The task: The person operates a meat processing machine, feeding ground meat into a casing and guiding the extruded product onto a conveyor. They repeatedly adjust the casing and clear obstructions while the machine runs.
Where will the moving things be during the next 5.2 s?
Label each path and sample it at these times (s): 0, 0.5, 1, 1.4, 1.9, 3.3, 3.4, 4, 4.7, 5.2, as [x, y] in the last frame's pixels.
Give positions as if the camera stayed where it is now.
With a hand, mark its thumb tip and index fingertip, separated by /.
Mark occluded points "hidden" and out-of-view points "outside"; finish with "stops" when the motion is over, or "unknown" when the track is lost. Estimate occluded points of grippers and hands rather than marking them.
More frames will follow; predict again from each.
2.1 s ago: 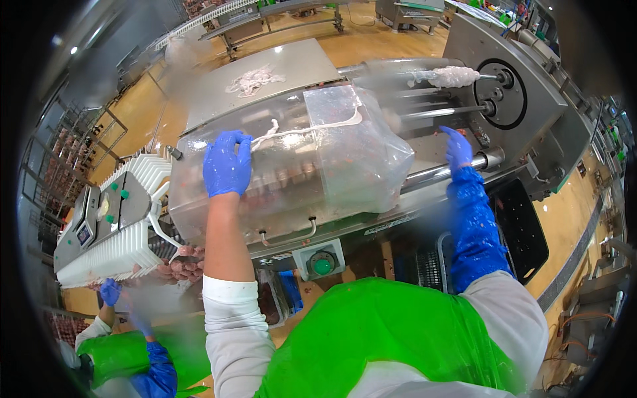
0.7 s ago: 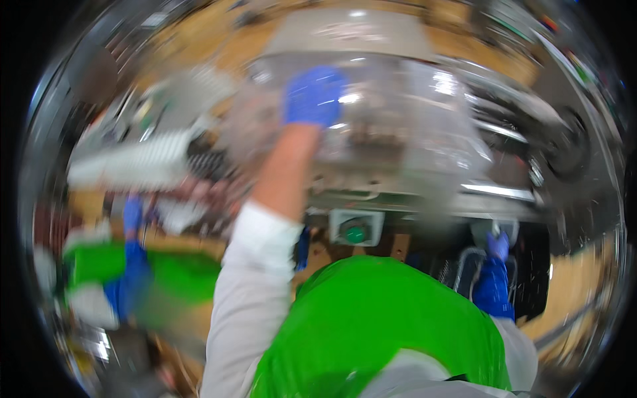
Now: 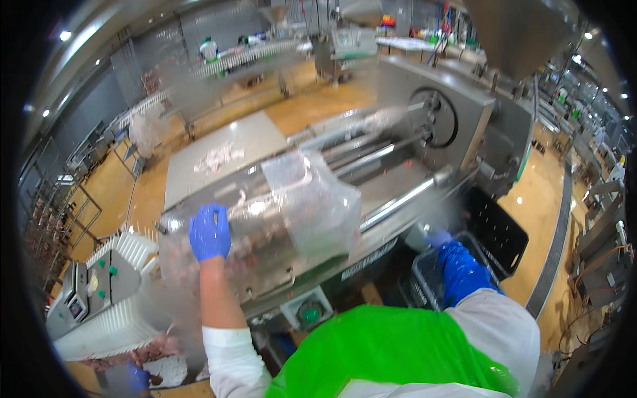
bunched white sausage casing: [384, 119] [384, 119] [384, 119] [384, 119] [384, 119] [384, 119] [384, 119] [384, 119] [384, 119] [405, 124]
left hand: [221, 213]/[219, 211] [239, 214]/[235, 199] [299, 332]/[304, 323] [260, 368]/[262, 361] [263, 365]/[263, 357] [292, 382]/[287, 376] [291, 384]/[286, 378] [272, 378]/[268, 370] [283, 347]/[282, 338] [312, 275]/[316, 260]
right hand: [422, 239]/[429, 230] [418, 227]/[425, 213] [456, 163]/[453, 163] [451, 140]/[453, 141] [445, 169]/[440, 161] [359, 136]/[354, 125] [359, 135]/[355, 124] [358, 137]/[353, 127] [366, 149]/[362, 135] [418, 114]/[415, 109]

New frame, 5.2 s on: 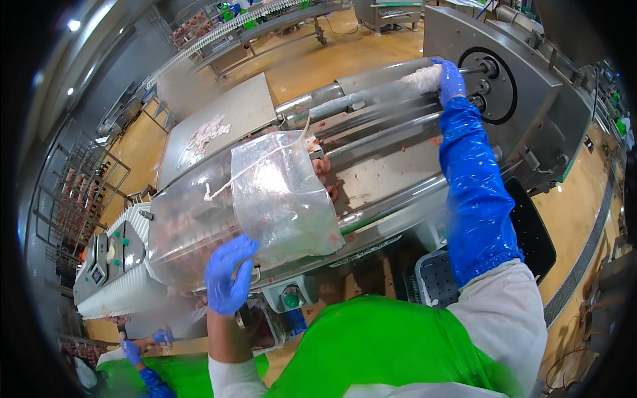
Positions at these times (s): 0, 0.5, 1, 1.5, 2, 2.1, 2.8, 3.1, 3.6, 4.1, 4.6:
bunched white sausage casing: [422, 80] [414, 81] [371, 94] [437, 77] [383, 92] [381, 93] [441, 74] [432, 76] [439, 75] [431, 79] [387, 86]
left hand: [247, 262]/[250, 247] [321, 122]/[307, 96] [321, 118]/[312, 106] [312, 117]/[313, 103] [317, 115]/[314, 106] [319, 117]/[316, 106] [301, 129]/[299, 112] [306, 128]/[305, 115] [311, 130]/[308, 118] [309, 130]/[301, 104] [293, 123]/[296, 129]
right hand: [442, 69]/[439, 62] [430, 66]/[424, 62] [393, 89]/[390, 71] [451, 79]/[449, 66] [442, 81]/[436, 67] [424, 82]/[415, 65] [383, 95]/[384, 86] [344, 110]/[343, 98] [372, 101]/[366, 86] [453, 63]/[449, 60] [407, 73]/[401, 67]

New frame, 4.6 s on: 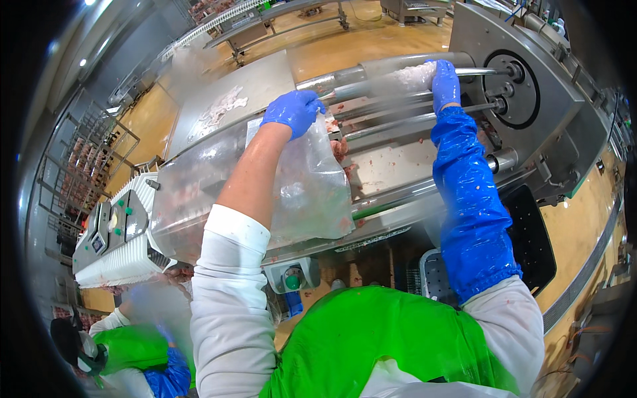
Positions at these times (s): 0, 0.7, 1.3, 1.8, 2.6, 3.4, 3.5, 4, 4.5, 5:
bunched white sausage casing: [414, 78] [405, 128] stops
left hand: [316, 104]/[317, 111] [218, 236]/[212, 219] [332, 243]/[334, 231] [309, 278]/[315, 277] [290, 283]/[299, 284] [288, 285]/[301, 288] [288, 285]/[301, 288] [290, 282]/[301, 287] [305, 280]/[313, 284] [249, 312]/[257, 310]
right hand: [434, 68]/[429, 61] [472, 110]/[485, 94] [460, 220]/[474, 215] [461, 228]/[469, 221] [458, 236]/[467, 226] [455, 236]/[469, 227] [455, 235]/[469, 226] [457, 235]/[471, 226] [465, 228]/[483, 223] [344, 286]/[355, 274]

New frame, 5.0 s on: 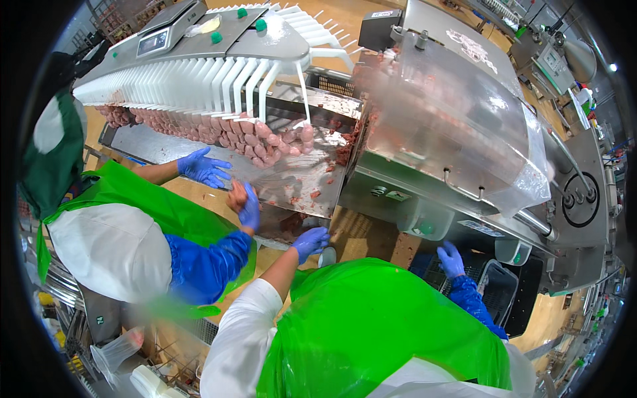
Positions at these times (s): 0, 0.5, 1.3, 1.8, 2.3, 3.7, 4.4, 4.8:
left hand: [326, 229]/[328, 230] [314, 210]/[318, 211] [310, 212]/[314, 214] [307, 211]/[310, 213] [319, 203]/[318, 203] [296, 243]/[287, 240] [275, 236]/[270, 234] [287, 243]/[281, 239]
right hand: [439, 250]/[443, 244] [430, 223]/[450, 220] [430, 223]/[451, 216] [426, 222]/[451, 215] [422, 227]/[433, 216] [428, 237]/[428, 225] [511, 216]/[503, 212] [523, 181]/[522, 172]

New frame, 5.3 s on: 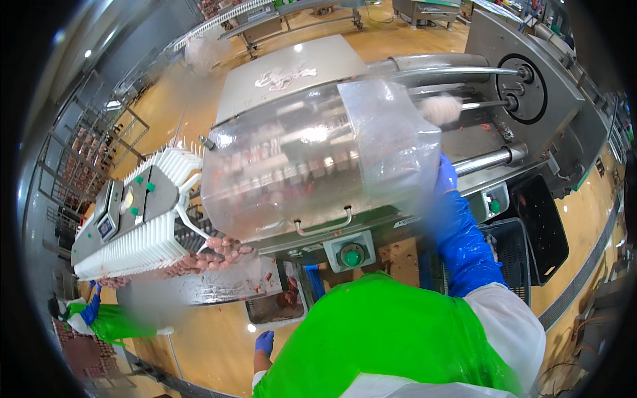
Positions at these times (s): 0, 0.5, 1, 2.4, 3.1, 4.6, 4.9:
left hand: [272, 332]/[271, 331] [269, 316]/[266, 315] [271, 333]/[273, 334] [270, 325]/[270, 326] [269, 331]/[267, 331] [272, 329]/[271, 332] [277, 339]/[277, 342]
right hand: [435, 152]/[423, 149] [424, 162]/[425, 152] [439, 153]/[430, 149] [436, 153]/[428, 148] [430, 119]/[427, 123] [410, 129]/[408, 127] [422, 141]/[419, 138]

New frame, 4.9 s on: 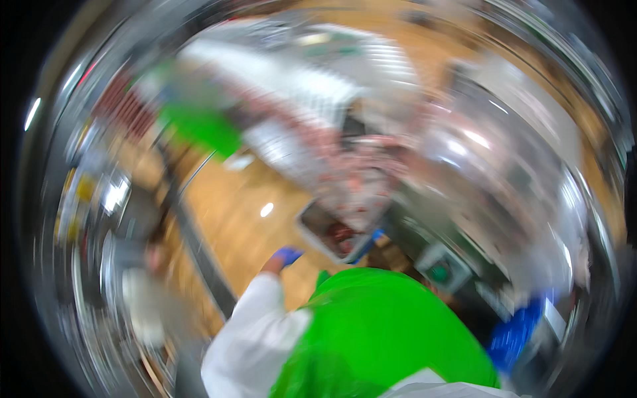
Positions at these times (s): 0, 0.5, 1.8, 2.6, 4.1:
left hand: [302, 253]/[298, 254] [309, 227]/[306, 227] [301, 237]/[299, 237] [303, 235]/[300, 236] [310, 242]/[304, 241]
right hand: [546, 255]/[546, 251] [553, 271]/[552, 263] [571, 259]/[570, 261] [575, 267]/[574, 266] [564, 280]/[566, 273]

